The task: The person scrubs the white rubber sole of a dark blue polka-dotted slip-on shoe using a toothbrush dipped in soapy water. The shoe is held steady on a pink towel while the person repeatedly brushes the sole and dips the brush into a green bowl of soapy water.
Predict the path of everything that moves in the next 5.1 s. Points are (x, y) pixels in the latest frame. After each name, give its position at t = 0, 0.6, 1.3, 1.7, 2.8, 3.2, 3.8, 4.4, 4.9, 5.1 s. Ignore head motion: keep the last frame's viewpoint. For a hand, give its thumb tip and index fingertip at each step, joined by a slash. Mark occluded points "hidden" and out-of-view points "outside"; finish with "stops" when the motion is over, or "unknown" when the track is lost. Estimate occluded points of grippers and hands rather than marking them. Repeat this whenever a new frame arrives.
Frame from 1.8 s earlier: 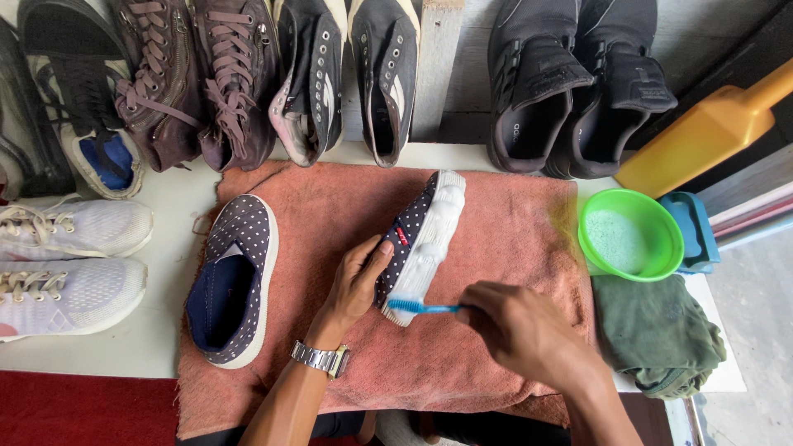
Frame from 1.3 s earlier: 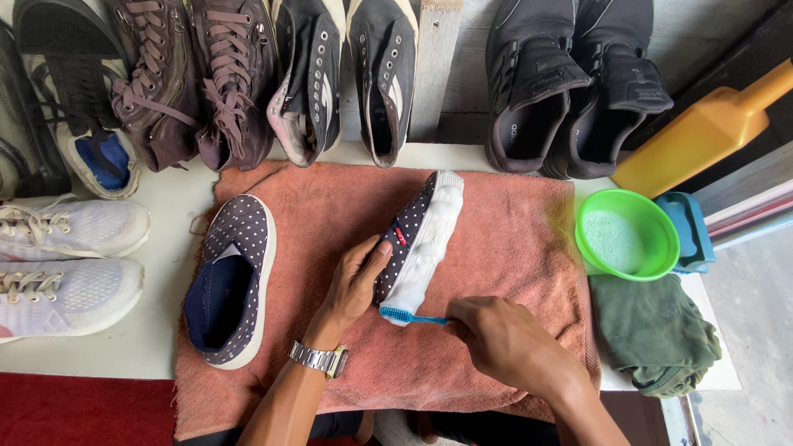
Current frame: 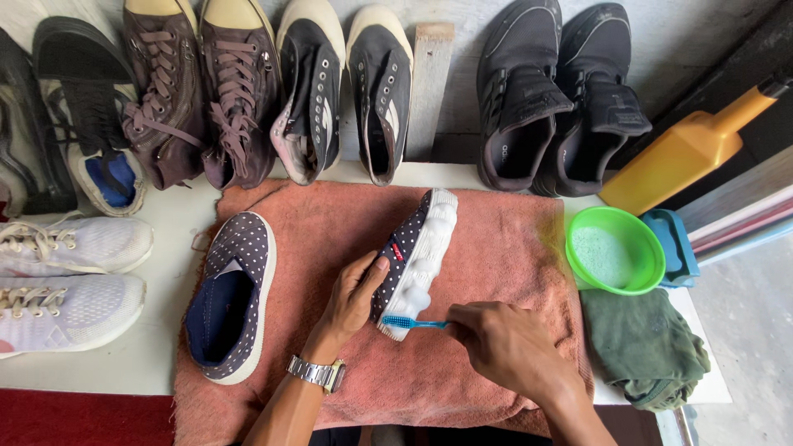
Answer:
dark blue polka-dot slip-on shoe: (414, 264) (413, 266) (413, 266) (411, 279) (411, 280) (412, 280) (420, 277) (415, 276) stops
blue toothbrush: (441, 325) (453, 306) (454, 290) (463, 280) (491, 242) (469, 286) (654, 261) (632, 261) (649, 258) (647, 264)
left hand: (384, 260)/(393, 280) (383, 262)/(389, 283) (384, 261)/(388, 282) (382, 265)/(383, 287) (390, 271)/(385, 288) (386, 268)/(384, 285) (389, 270)/(385, 255) (385, 268)/(385, 287) (386, 269)/(375, 290) (383, 270)/(377, 285)
right hand: (453, 329)/(459, 335) (460, 314)/(467, 318) (463, 292)/(468, 302) (470, 286)/(478, 295) (501, 253)/(500, 262) (481, 289)/(486, 297) (670, 275)/(662, 287) (645, 267)/(637, 271) (666, 262)/(659, 274) (673, 272)/(656, 288)

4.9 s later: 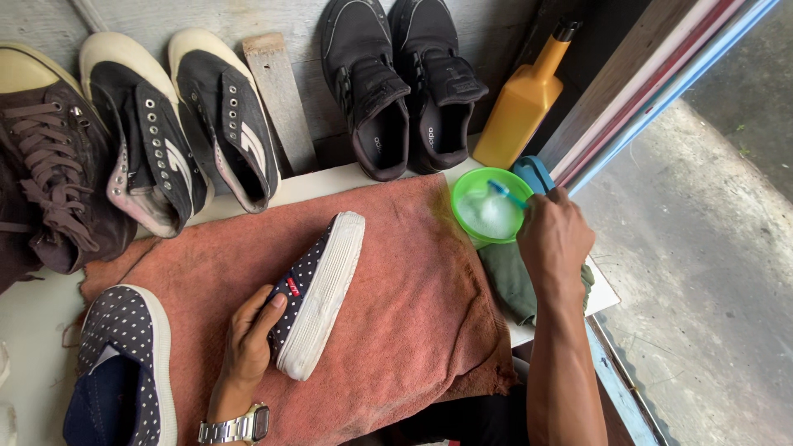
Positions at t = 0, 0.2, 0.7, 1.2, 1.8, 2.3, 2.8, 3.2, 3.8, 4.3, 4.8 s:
dark blue polka-dot slip-on shoe: (316, 295) (317, 294) (317, 294) (318, 298) (319, 299) (317, 297) (316, 295) (316, 297) (311, 297) (301, 307) (303, 306)
blue toothbrush: (522, 206) (521, 212) (530, 199) (403, 218) (395, 232) (388, 237) (385, 238) (389, 230) (379, 228) (362, 238) (364, 240)
left hand: (282, 297)/(278, 322) (283, 298)/(283, 314) (280, 301)/(277, 284) (280, 301)/(278, 318) (283, 300)/(294, 311) (278, 299)/(289, 316) (274, 299)/(284, 314) (281, 300)/(292, 312) (276, 299)/(284, 318) (273, 305)/(282, 322) (266, 306)/(276, 327)
right hand: (534, 205)/(533, 217) (541, 212)/(534, 230) (541, 211)/(535, 206) (407, 222)/(415, 233) (402, 239)/(401, 236) (392, 240)/(393, 248) (390, 242)/(391, 255) (397, 237)/(395, 232) (385, 236)/(388, 230) (369, 243)/(380, 248) (372, 244)/(380, 246)

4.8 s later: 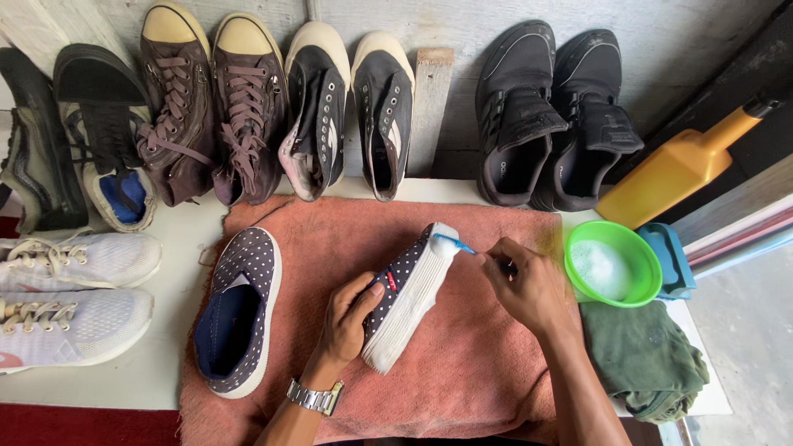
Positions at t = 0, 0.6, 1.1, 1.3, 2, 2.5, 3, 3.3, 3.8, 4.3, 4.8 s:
blue toothbrush: (477, 254) (475, 261) (480, 260) (473, 267) (472, 272) (475, 272) (468, 285) (470, 279) (460, 297) (468, 284) (468, 281)
left hand: (378, 285)/(378, 306) (387, 284)/(386, 301) (388, 290)/(391, 297) (390, 289)/(393, 298) (391, 287)/(392, 297) (389, 287)/(393, 297) (390, 289)/(393, 301) (390, 288)/(393, 300) (389, 288)/(392, 301) (390, 289)/(390, 302) (392, 286)/(384, 301)
right hand: (485, 260)/(490, 264) (480, 267)/(485, 268) (483, 268)/(489, 270) (476, 274)/(482, 275) (481, 283)/(483, 283) (481, 283)/(488, 283) (473, 294)/(475, 291) (482, 290)/(482, 288) (466, 305)/(472, 304) (475, 296)/(480, 293) (475, 296)/(479, 293)

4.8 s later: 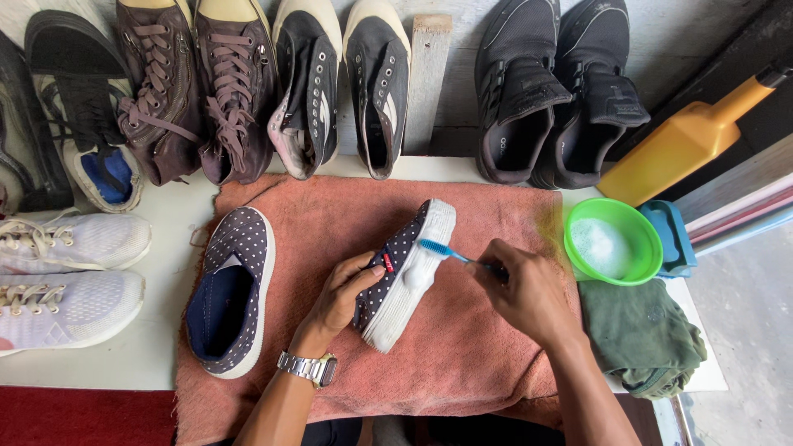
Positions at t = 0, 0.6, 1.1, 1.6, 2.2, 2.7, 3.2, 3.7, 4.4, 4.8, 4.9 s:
blue toothbrush: (468, 261) (465, 267) (469, 262) (461, 274) (465, 272) (460, 281) (466, 271) (465, 274) (484, 247) (476, 251) (467, 265)
right hand: (475, 276)/(480, 273) (472, 281)/(476, 279) (473, 279)/(479, 275) (470, 282)/(476, 280) (471, 282)/(478, 279) (468, 289)/(474, 286) (469, 287)/(472, 286) (473, 284)/(477, 282) (486, 261)/(490, 265) (479, 265)/(482, 262) (472, 274)/(477, 271)

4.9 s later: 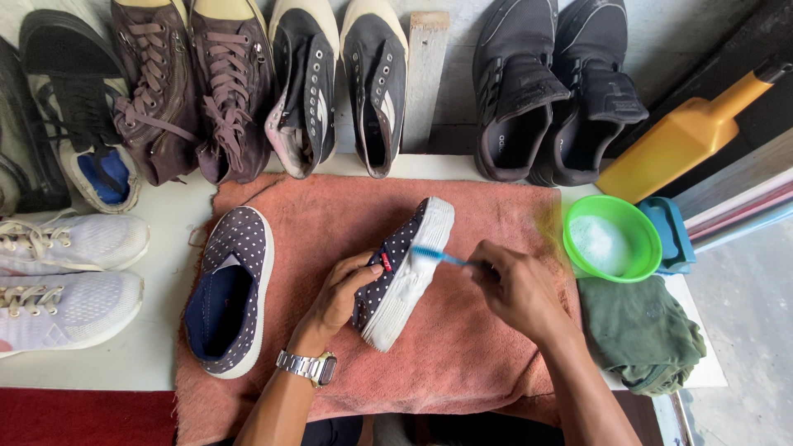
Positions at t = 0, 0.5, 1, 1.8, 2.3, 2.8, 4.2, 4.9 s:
blue toothbrush: (463, 263) (475, 240) (483, 230) (472, 247) (491, 221) (478, 229) (476, 240) (480, 236)
left hand: (378, 266)/(377, 280) (384, 269)/(379, 283) (384, 266)/(382, 279) (381, 268)/(382, 264) (390, 271)/(382, 288) (396, 266)/(387, 281) stops
right hand: (469, 272)/(474, 269) (482, 251)/(487, 251) (486, 239)/(490, 239) (479, 255)/(477, 259) (499, 221)/(500, 235) (485, 227)/(488, 237) (481, 223)/(491, 248) (482, 227)/(492, 250)

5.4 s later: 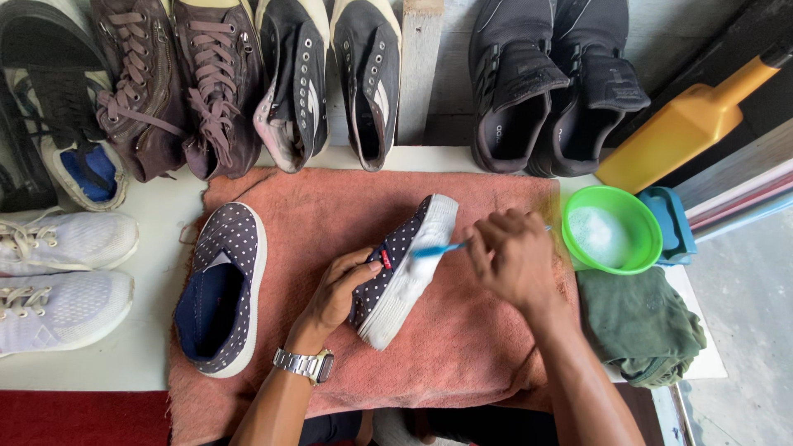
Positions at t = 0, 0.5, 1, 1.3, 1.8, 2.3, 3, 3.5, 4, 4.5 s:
dark blue polka-dot slip-on shoe: (403, 270) (398, 271) (402, 270) (400, 271) (395, 270) (391, 264) (390, 260) (401, 265) stops
blue toothbrush: (467, 244) (455, 253) (457, 264) (453, 265) (476, 237) (447, 241) (453, 254) (448, 262) (452, 255) (441, 274)
left hand: (380, 263)/(371, 279) (379, 260)/(371, 277) (380, 263)/(370, 279) (379, 263)/(370, 279) (375, 256)/(371, 269) (358, 246)/(374, 244) (365, 252)/(372, 263) (386, 260)/(383, 274) stops
right hand: (469, 225)/(484, 252) (458, 240)/(473, 263) (462, 248)/(479, 270) (457, 249)/(476, 271) (479, 232)/(483, 259) (453, 242)/(450, 269) (452, 256)/(458, 267) (446, 255)/(459, 264) (449, 252)/(466, 254) (441, 269)/(463, 257)

